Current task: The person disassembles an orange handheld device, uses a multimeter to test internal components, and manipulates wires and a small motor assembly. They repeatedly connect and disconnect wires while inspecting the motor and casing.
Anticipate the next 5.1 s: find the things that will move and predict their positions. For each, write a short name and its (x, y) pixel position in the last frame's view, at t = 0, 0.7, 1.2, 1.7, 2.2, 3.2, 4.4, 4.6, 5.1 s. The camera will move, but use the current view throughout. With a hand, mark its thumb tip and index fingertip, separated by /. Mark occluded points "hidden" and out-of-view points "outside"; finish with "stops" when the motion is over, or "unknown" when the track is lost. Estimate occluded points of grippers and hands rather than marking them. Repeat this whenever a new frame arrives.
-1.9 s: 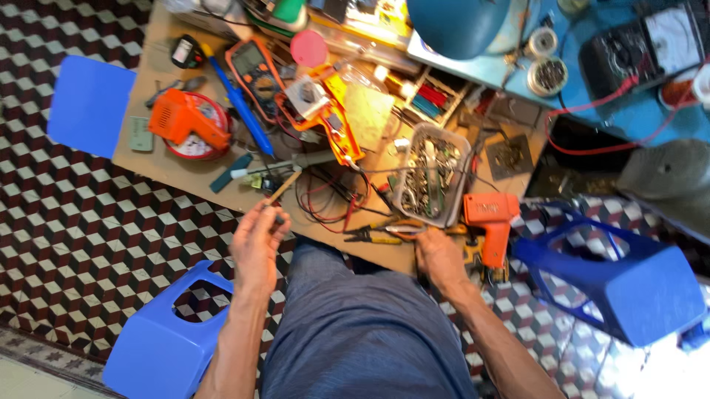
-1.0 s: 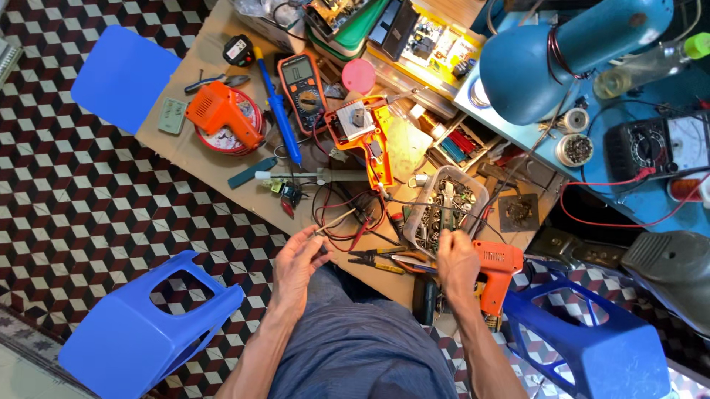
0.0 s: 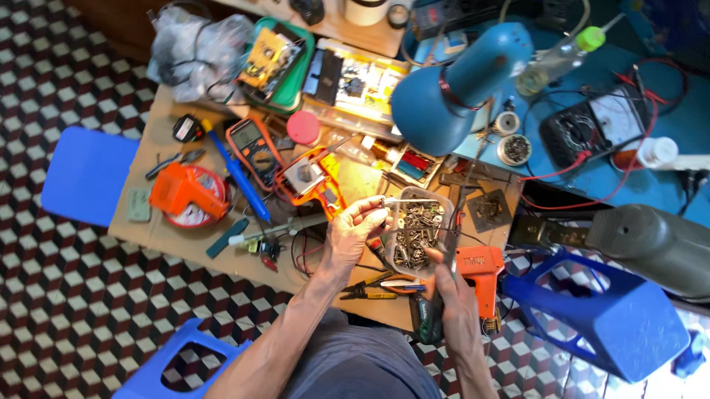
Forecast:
green-handled utility knife: (437, 294) (412, 251) (409, 254) (410, 256) (409, 258) (407, 259) (407, 267) (412, 265) (413, 269)
thin pale sleeve tube: (405, 202) (413, 190) (408, 190) (409, 192) (408, 194) (416, 200) (420, 207) stops
left hand: (380, 212)/(383, 200) (390, 199)/(393, 188) (395, 202)/(398, 190) (395, 204)/(399, 192) (393, 207)/(398, 195) (396, 212)/(398, 197) (401, 217)/(402, 202) (398, 222)/(403, 208) (395, 219)/(401, 208)
right hand: (441, 272)/(428, 258) (415, 214)/(408, 195) (416, 215)/(403, 195) (414, 215)/(400, 199) (414, 217)/(399, 203) (412, 216)/(403, 201) (417, 223)/(407, 210) (422, 222)/(411, 216) (421, 225)/(410, 217)

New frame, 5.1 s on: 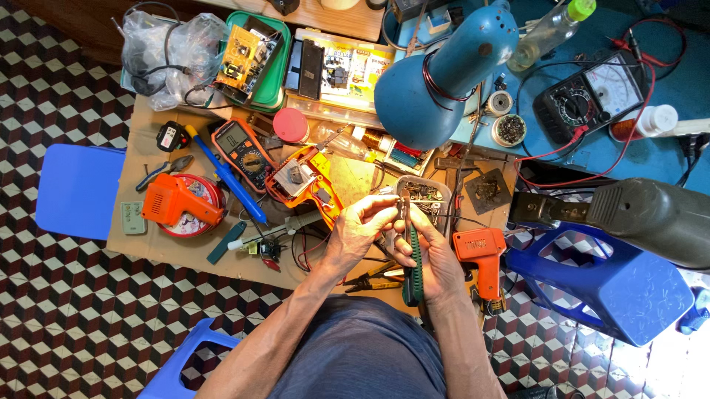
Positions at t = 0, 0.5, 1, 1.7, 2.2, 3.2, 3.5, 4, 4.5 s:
green-handled utility knife: (413, 260) (419, 254) (417, 255) (400, 261) (396, 262) (403, 267) (405, 269) stops
thin pale sleeve tube: (413, 202) (402, 208) (402, 209) (404, 204) (406, 203) (414, 207) (416, 208) (425, 214) (427, 209)
left hand: (390, 212)/(396, 199) (379, 205)/(394, 199) (382, 214)/(395, 203) (383, 213)/(391, 199) (381, 215)/(383, 204) (385, 204)/(395, 211) (389, 201)/(394, 206) (399, 200)/(407, 206) (394, 210)/(405, 209)
right hand: (418, 215)/(406, 207) (430, 214)/(414, 218) (426, 217)/(412, 220) (403, 222)/(389, 207) (399, 226)/(388, 208) (407, 230)/(394, 214) (407, 236)/(395, 215) (413, 238)/(405, 218) (416, 234)/(405, 213)

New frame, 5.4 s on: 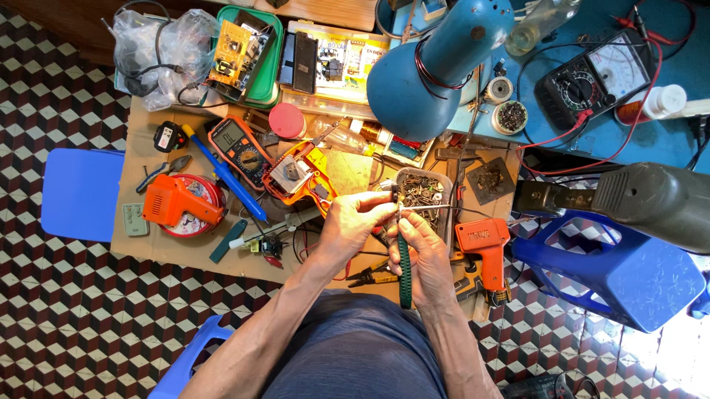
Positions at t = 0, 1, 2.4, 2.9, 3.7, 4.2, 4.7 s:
green-handled utility knife: (404, 262) (402, 265) (405, 266) (409, 272) stops
left hand: (392, 206)/(399, 195) (390, 217)/(391, 199) (385, 216)/(392, 217) stops
right hand: (407, 225)/(400, 213) (406, 224)/(395, 209) (406, 234)/(397, 214) (409, 239)/(404, 212) (408, 230)/(404, 213) stops

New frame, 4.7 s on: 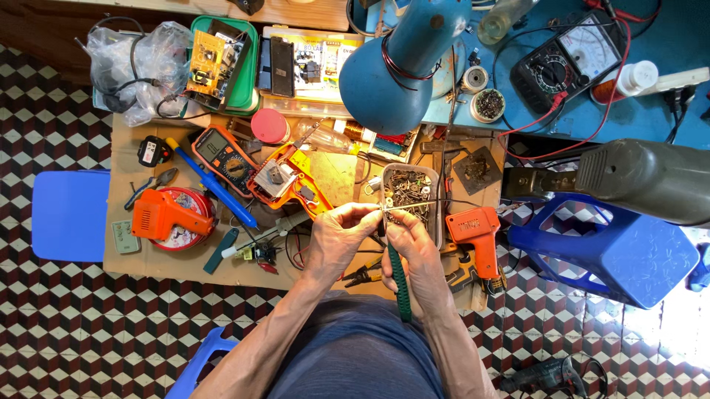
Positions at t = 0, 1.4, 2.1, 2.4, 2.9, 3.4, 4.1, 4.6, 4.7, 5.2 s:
green-handled utility knife: (397, 273) (420, 273) stops
thin pale sleeve tube: (408, 205) (386, 198) (389, 202) (390, 203) (390, 204) (379, 216) (375, 225) (315, 217) (311, 201) (300, 188)
left hand: (375, 217)/(379, 210) (374, 209)/(381, 194) (379, 210)/(387, 200) (382, 210)/(389, 200) (380, 210)/(387, 199) (368, 208)/(386, 196) (361, 218)/(365, 208) (298, 215)/(308, 208) (280, 211)/(285, 202) (219, 188)/(217, 177)
right hand: (393, 229)/(388, 214) (391, 212)/(393, 200) (392, 208)/(399, 204) (393, 208)/(400, 204) (397, 212)/(399, 206) (417, 224)/(411, 219) (376, 237)/(381, 225) (323, 225)/(325, 213) (318, 206)/(321, 197) (307, 195)/(310, 188)

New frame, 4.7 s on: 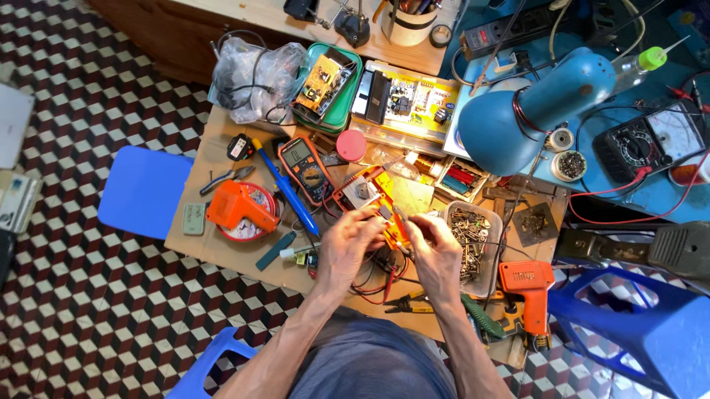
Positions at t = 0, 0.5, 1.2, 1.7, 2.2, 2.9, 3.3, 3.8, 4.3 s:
thin pale sleeve tube: (402, 219) (386, 205) (380, 211) (379, 211) (379, 212) (380, 213) (384, 221) stops
left hand: (374, 223)/(375, 214) (319, 187)/(317, 177) (354, 176)/(345, 158) (364, 172)/(355, 156) (370, 198)/(352, 155) (375, 207)/(352, 169) stops
right hand: (409, 226)/(411, 218) (393, 213)/(396, 206) (390, 221)/(390, 222) (388, 220)/(389, 220) (390, 218)/(390, 216) (390, 218)/(389, 215) (406, 217)/(397, 218) (395, 222)/(392, 223) (403, 223)/(397, 222)

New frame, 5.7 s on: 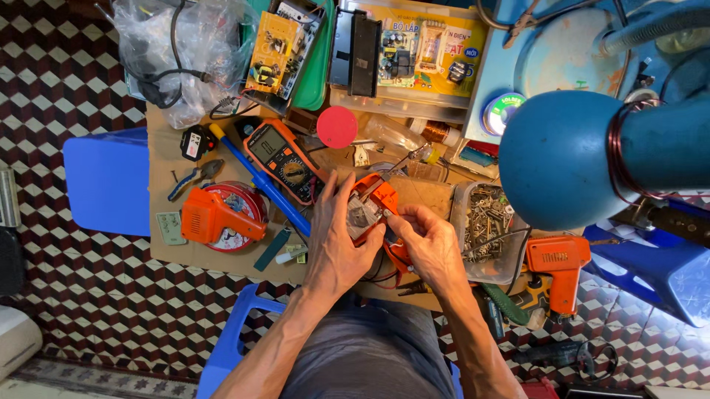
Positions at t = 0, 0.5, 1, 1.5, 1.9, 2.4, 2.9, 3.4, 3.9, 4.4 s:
opened orange soldering gun: (372, 214) (372, 210) (374, 210) (375, 210) (380, 210) (390, 220) (404, 225) (428, 215) (428, 217) (429, 220)
left hand: (381, 229)/(347, 173) (353, 223)/(335, 194) (352, 221)/(337, 195) (353, 210)/(340, 194) (370, 209)/(350, 198) (385, 221)/(376, 188) (407, 206)/(389, 204) (429, 193)/(411, 180) (430, 201)/(409, 188) (432, 207)/(406, 197)
right hand: (396, 221)/(395, 216) (398, 215)/(394, 219) (400, 217)/(395, 219) (401, 212)/(398, 215) (405, 209)/(404, 211) (414, 220)/(411, 220) (430, 211)/(418, 206) (447, 197)/(434, 192) (448, 203)/(439, 190) (451, 210)/(440, 194)

